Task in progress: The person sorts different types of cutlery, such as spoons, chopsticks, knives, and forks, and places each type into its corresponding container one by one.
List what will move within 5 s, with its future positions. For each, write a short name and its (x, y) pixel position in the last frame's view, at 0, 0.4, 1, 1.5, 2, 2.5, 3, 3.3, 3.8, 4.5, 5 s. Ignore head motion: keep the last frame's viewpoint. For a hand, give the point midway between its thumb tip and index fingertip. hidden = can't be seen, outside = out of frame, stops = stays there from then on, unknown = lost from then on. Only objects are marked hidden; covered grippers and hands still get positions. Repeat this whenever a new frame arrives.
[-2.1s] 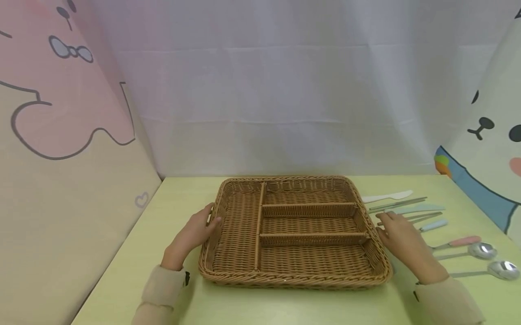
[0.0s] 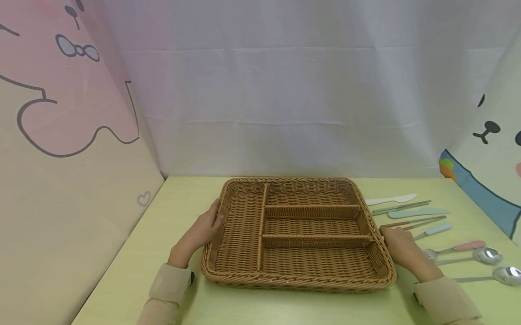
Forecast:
grey-blue plastic knife: hidden hidden (386, 228) (391, 222) (382, 217) (362, 219) (344, 231) (338, 239) (330, 248) (329, 258) (331, 260)
right hand: (376, 243) (377, 242) (384, 231) (392, 226) (383, 220) (362, 223) (349, 235) (344, 240) (338, 250) (333, 257) (332, 260)

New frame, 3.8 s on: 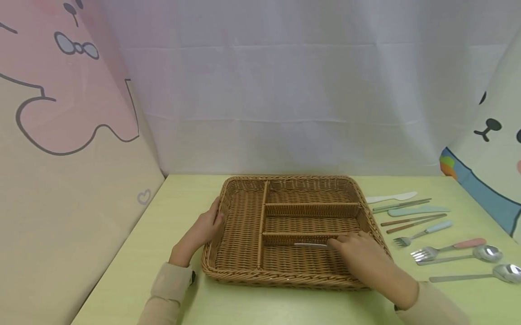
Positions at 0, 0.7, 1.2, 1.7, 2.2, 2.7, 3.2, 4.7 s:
grey-blue plastic knife: (331, 246) (329, 255) (331, 258) (331, 262) stops
right hand: (338, 248) (334, 255) (332, 258) (333, 257) (338, 244) (348, 230) (364, 217) (394, 212)

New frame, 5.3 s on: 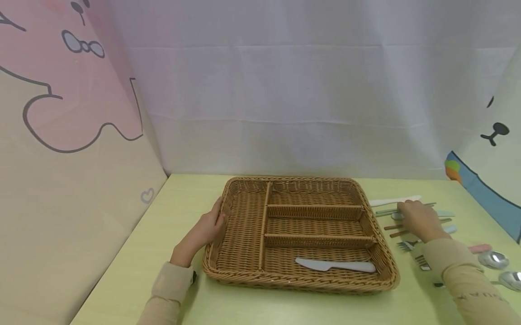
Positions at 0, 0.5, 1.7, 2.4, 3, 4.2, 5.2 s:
mint green plastic knife: (424, 214) (425, 214) (429, 212) (417, 209) (394, 212) (345, 250) (337, 269)
right hand: (401, 217) (399, 216) (397, 210) (383, 208) (358, 211) (313, 253) (309, 268)

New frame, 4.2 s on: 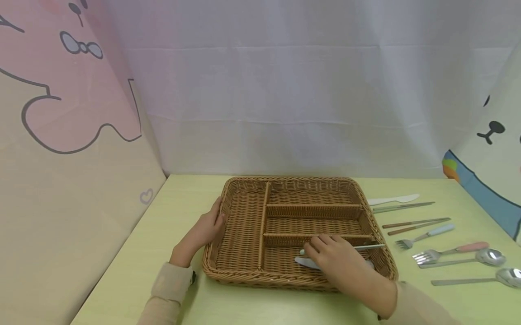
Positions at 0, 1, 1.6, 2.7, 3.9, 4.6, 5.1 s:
mint green plastic knife: (344, 249) (336, 267) (338, 273) stops
right hand: (312, 252) (308, 267) (308, 265) (341, 232) (384, 221) (391, 226) (391, 226)

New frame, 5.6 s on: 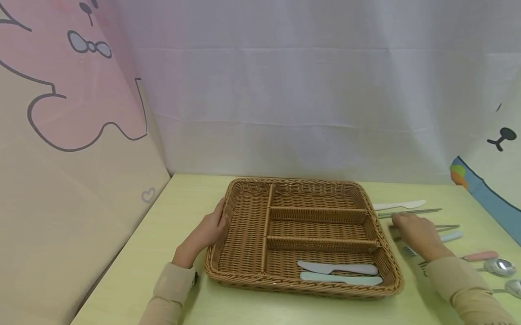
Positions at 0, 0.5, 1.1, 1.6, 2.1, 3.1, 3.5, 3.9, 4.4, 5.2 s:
brown-handled metal chopstick: (425, 227) (424, 224) (420, 221) (415, 214) (408, 210) (371, 212) (360, 215) (348, 217) (336, 220) (332, 225)
right hand: (398, 228) (397, 226) (394, 221) (384, 213) (374, 211) (337, 217) (327, 222) (315, 225) (306, 225) (303, 228)

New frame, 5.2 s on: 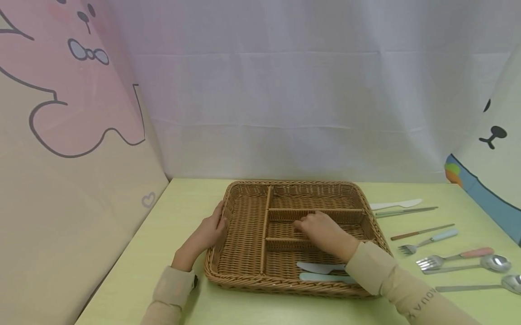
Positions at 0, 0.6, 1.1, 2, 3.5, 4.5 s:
right hand: (301, 229) (299, 230) (298, 233) (302, 225) (355, 209) (394, 230)

